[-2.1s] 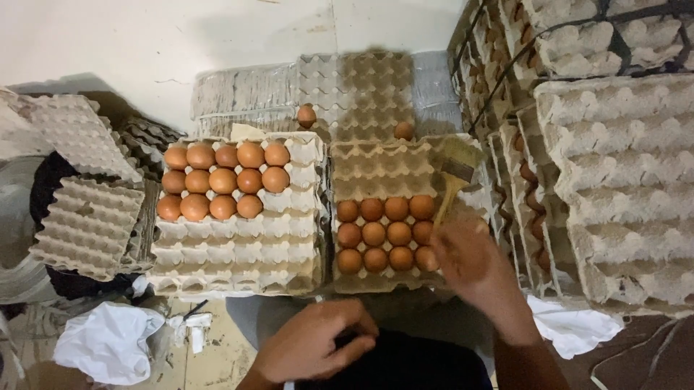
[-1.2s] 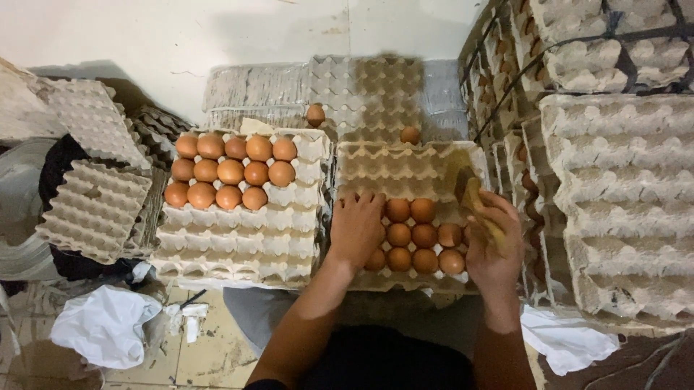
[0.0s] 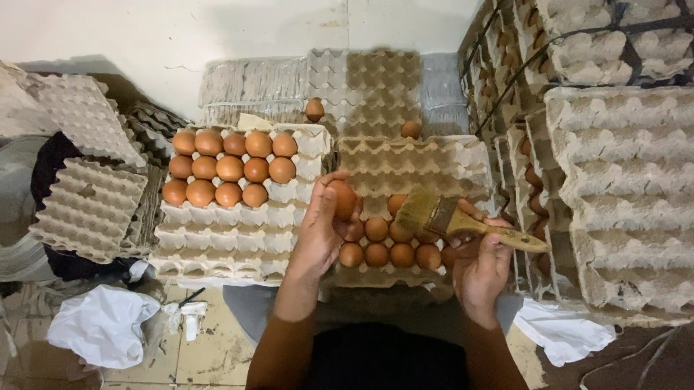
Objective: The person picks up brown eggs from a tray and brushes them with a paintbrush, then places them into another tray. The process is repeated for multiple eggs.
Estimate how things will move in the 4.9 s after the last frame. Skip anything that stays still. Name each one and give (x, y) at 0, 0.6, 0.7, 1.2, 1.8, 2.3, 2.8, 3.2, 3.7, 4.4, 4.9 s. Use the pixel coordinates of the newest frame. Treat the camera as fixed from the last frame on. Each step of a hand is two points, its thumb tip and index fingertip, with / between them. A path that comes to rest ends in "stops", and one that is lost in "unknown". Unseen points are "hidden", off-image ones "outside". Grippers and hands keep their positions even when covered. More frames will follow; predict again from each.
wooden-handled paintbrush: (460, 222) (453, 220) (446, 215) (443, 233) (434, 248) (432, 248) (437, 228) (435, 229) (426, 226) (439, 228) (432, 254)
brown egg: (340, 199) (349, 191) (351, 192) (373, 216) hidden hidden hidden hidden hidden hidden (373, 230)
left hand: (331, 187)/(345, 174) (360, 202)/(342, 169) (349, 198)/(347, 169) (367, 207)/(382, 197) (368, 211)/(381, 205) (363, 207)/(377, 200) (372, 214)/(382, 206) (371, 213)/(378, 201) (367, 210)/(360, 201) (374, 226)/(380, 214) (362, 221)/(377, 214)
right hand: (497, 231)/(488, 223) (475, 224)/(461, 215) (473, 214)/(457, 209) (416, 249)/(454, 229) (400, 265)/(437, 249) (399, 265)/(430, 243) (405, 241)/(428, 213) (401, 245)/(425, 209) (404, 244)/(425, 210) (403, 246)/(430, 214) (397, 271)/(421, 238)

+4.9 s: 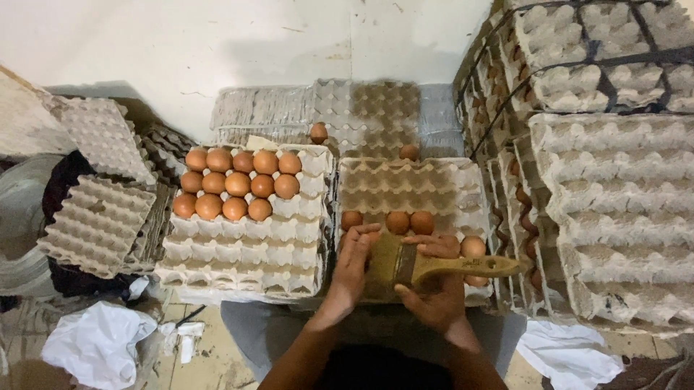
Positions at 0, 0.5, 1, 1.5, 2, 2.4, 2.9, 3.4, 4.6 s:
wooden-handled paintbrush: (429, 265) (434, 264) (443, 258) (452, 255) (440, 252) (448, 233) (433, 257) (424, 266) (450, 236)
brown egg: (374, 245) (368, 249) (370, 250) (383, 251) (376, 239) (377, 242) (372, 236) (372, 238) (381, 232)
left hand: (364, 237)/(378, 231) (367, 259)/(374, 239) (363, 241)/(385, 243) (386, 263)/(389, 229) (375, 256)/(375, 216) (382, 251)/(383, 219) (359, 235)/(376, 222) (366, 239)/(380, 229) (383, 242)/(381, 214)
right hand: (397, 283)/(419, 252) (402, 283)/(426, 249) (408, 271)/(439, 244) (423, 275)/(443, 243) (404, 267)/(432, 240) (410, 242)/(442, 220) (389, 271)/(422, 243) (391, 281)/(416, 251) (414, 248)/(445, 224)

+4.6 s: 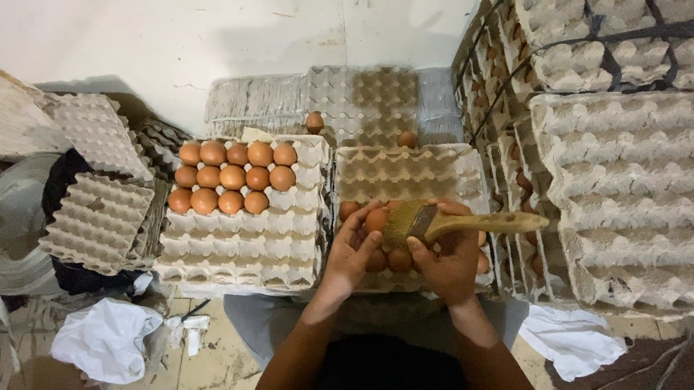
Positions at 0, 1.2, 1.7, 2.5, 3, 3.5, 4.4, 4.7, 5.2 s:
wooden-handled paintbrush: (448, 223) (453, 230) (452, 231) (450, 234) (448, 235) (428, 250) (421, 260) (419, 270) (416, 279)
brown egg: (377, 221) (281, 198) stops
brown egg: hidden (346, 259) (346, 259) (350, 260) (360, 243) (367, 236) (359, 244) (361, 246) hidden
left hand: (380, 231)/(377, 202) (291, 204)/(278, 186) (286, 201)/(279, 190) (349, 266)/(355, 247) (367, 258)/(361, 228) (367, 254)/(370, 216) (362, 249)/(372, 233) (354, 240)/(371, 235) (355, 242)/(376, 243)
right hand: (412, 237)/(442, 211) (423, 237)/(453, 217) (421, 238)/(448, 217) (421, 244)/(446, 219) (418, 248)/(445, 223) (397, 269)/(423, 233) (388, 279)/(414, 246) (387, 288)/(408, 254) (386, 294)/(403, 264)

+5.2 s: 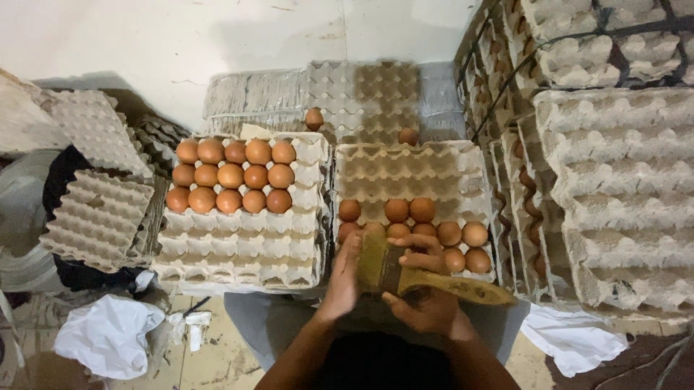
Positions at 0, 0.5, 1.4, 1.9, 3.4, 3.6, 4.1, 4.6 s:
wooden-handled paintbrush: (416, 277) (424, 270) (431, 254) (442, 249) (461, 235) (451, 237) (464, 231) (461, 235)
brown egg: hidden hidden (372, 234) (373, 239) (382, 239) (381, 233) (372, 249) (295, 213)
left hand: (355, 239)/(377, 240) (364, 238)/(377, 233) (357, 227)/(375, 218) (370, 240)/(382, 225) (388, 259)/(378, 220) (384, 247)/(379, 214) (380, 265)/(370, 227) (304, 223)/(288, 198)
right hand: (386, 292)/(403, 262) (393, 288)/(412, 257) (394, 265)/(425, 242) (401, 255)/(436, 235) (427, 252)/(453, 225) (416, 255)/(446, 226) (428, 230)/(461, 217) (428, 237)/(457, 223)

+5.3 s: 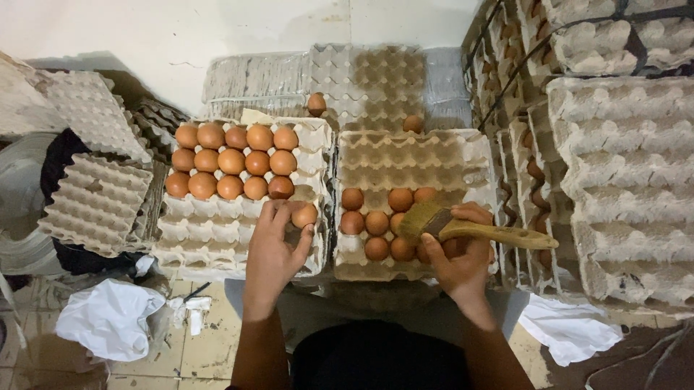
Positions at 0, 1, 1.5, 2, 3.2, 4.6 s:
brown egg: (351, 222) (351, 219) (383, 214) (383, 224) (382, 224) (381, 212)
left hand: (310, 226)/(305, 204) (351, 226)/(355, 218) (384, 228)/(382, 189) (381, 235)/(393, 206) (380, 227)/(394, 209) (384, 227)/(379, 190)
right hand: (428, 231)/(459, 214) (430, 233)/(460, 217) (409, 247)/(441, 213) (418, 234)/(449, 201) (410, 249)/(442, 218) (417, 242)/(445, 207)

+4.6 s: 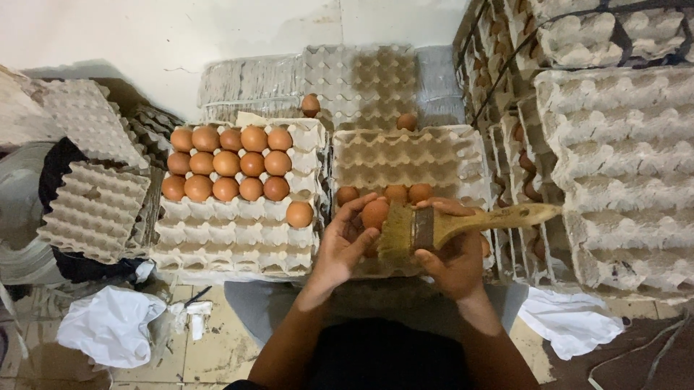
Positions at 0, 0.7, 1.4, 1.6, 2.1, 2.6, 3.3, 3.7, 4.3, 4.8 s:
wooden-handled paintbrush: (450, 224) (454, 205) (460, 219) (462, 212) (460, 209) (434, 239) (441, 230) (458, 226) stops
brown egg: (375, 214) (375, 223) (378, 221) (381, 221) (384, 227) (378, 219) (375, 226) (367, 230) (273, 223) (273, 219)
left hand: (377, 229)/(372, 193) (381, 235)/(384, 206) (383, 232)/(377, 199) (387, 236)/(383, 201) (388, 241)/(396, 203) (362, 213)/(384, 205) (363, 215)/(392, 208) (365, 239)/(360, 206) (285, 229)/(268, 211) (285, 225)/(262, 206)
right hand: (410, 244)/(437, 208) (418, 225)/(453, 193) (424, 238)/(450, 208) (427, 226)/(459, 201) (418, 226)/(452, 197) (394, 251)/(426, 220) (404, 240)/(434, 218) (417, 232)/(452, 214) (424, 233)/(459, 212) (426, 234)/(459, 213)

